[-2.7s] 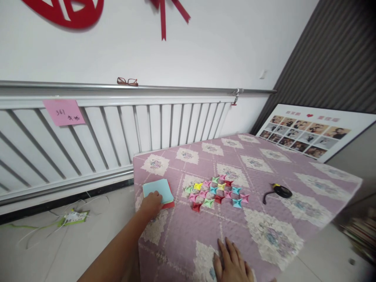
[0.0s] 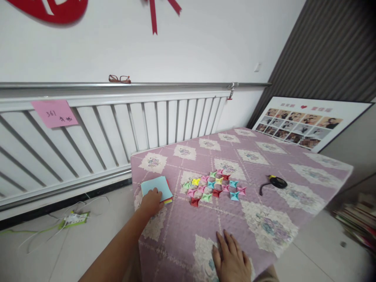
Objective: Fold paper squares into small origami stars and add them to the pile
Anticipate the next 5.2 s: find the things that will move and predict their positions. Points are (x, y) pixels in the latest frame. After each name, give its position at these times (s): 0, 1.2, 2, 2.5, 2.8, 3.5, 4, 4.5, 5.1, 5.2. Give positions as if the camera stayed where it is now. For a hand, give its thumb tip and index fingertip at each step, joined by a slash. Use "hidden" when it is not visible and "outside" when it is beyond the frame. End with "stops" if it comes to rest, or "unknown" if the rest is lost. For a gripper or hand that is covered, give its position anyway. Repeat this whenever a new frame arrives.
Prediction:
right hand: (216, 247)/(218, 234) (217, 247)/(218, 234) (218, 250)/(218, 235) (217, 248)/(218, 234) (217, 248)/(218, 234) (190, 220)/(186, 222) (168, 196)/(170, 197) stops

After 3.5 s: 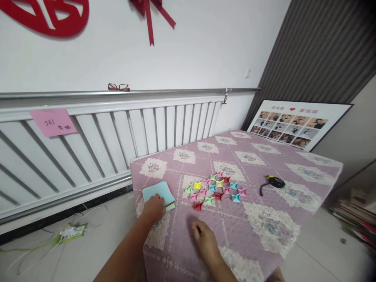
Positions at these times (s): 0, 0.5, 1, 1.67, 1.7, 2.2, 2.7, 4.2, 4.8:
left hand: (164, 207)/(162, 204) (164, 208)/(162, 203) (164, 208)/(162, 202) (161, 204)/(162, 203) (161, 203)/(162, 203) (162, 203)/(162, 204) (160, 203)/(161, 204) (161, 199)/(161, 200) (163, 200)/(161, 201)
right hand: (195, 225)/(191, 228) (170, 201)/(172, 203) (170, 202)/(172, 203) (171, 202)/(172, 205) (171, 202)/(172, 205) (170, 210)/(173, 219) (165, 250)/(159, 254) (169, 204)/(167, 205) (167, 204)/(167, 205)

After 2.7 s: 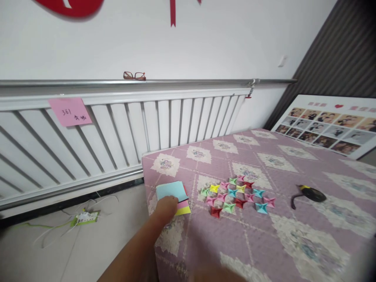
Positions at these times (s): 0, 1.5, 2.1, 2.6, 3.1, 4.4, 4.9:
yellow paper square: (183, 211) hidden (178, 209) (184, 229) outside outside outside
left hand: (174, 205)/(174, 206) (175, 200)/(175, 201) (177, 202)/(174, 202) (173, 211)/(175, 210) outside/(191, 275) outside outside
right hand: (189, 275)/(181, 277) (183, 207)/(181, 208) (181, 207)/(181, 208) (200, 243)/(192, 240) outside outside outside/(232, 279)

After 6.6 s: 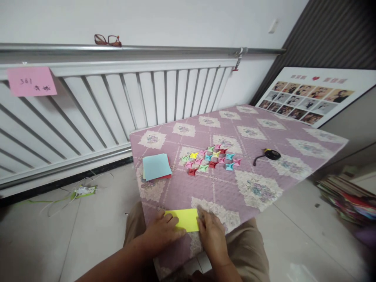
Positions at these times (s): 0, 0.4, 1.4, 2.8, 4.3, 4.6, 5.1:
yellow paper square: (183, 219) (185, 219) (181, 220) (176, 236) (179, 227) stops
left hand: (178, 235)/(184, 231) (177, 237)/(180, 233) (161, 238)/(166, 234) (171, 271)/(174, 265) (170, 231)/(169, 239) (171, 230)/(168, 238) (170, 229)/(169, 236)
right hand: (202, 218)/(201, 210) (189, 241)/(181, 232) (194, 234)/(190, 229) (188, 237)/(181, 238) (188, 233)/(188, 236) stops

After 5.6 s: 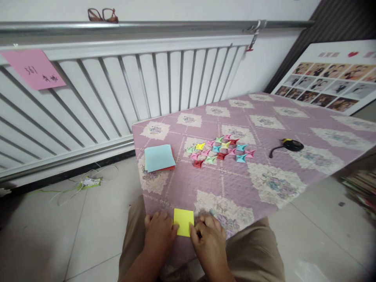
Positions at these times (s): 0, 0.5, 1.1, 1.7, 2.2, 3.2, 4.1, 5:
yellow paper square: (183, 222) (184, 222) (185, 223) (184, 221) (183, 223) (185, 225) (184, 236) (184, 224)
left hand: (174, 222)/(172, 227) (174, 223)/(171, 228) (185, 236)/(187, 232) (176, 246)/(182, 237) (166, 240)/(174, 235) (171, 240)/(173, 218) (169, 232)/(170, 216) (168, 228)/(175, 217)
right hand: (194, 224)/(196, 232) (194, 225)/(196, 233) (200, 228)/(195, 225) (186, 250)/(184, 236) (199, 248)/(192, 239) (197, 234)/(203, 216) (200, 243)/(191, 242) (187, 245)/(183, 225)

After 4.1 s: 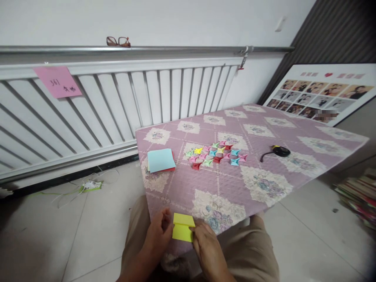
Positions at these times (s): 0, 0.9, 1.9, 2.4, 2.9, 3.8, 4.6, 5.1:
yellow paper square: (183, 227) (183, 218) (183, 215) (182, 209) (180, 205) (191, 217) (189, 215) (189, 214)
left hand: (170, 224)/(170, 211) (169, 221)/(175, 211) (171, 221)/(176, 214) (180, 234)/(185, 221) (182, 226)/(184, 222) (177, 228)/(183, 225) (172, 222)/(175, 222) (173, 215)/(170, 218)
right hand: (197, 233)/(190, 232) (186, 236)/(183, 218) (185, 232)/(182, 223) (195, 214)/(185, 206) (189, 205)/(182, 202) (198, 226)/(195, 225) (188, 230)/(187, 235) (189, 225)/(190, 232)

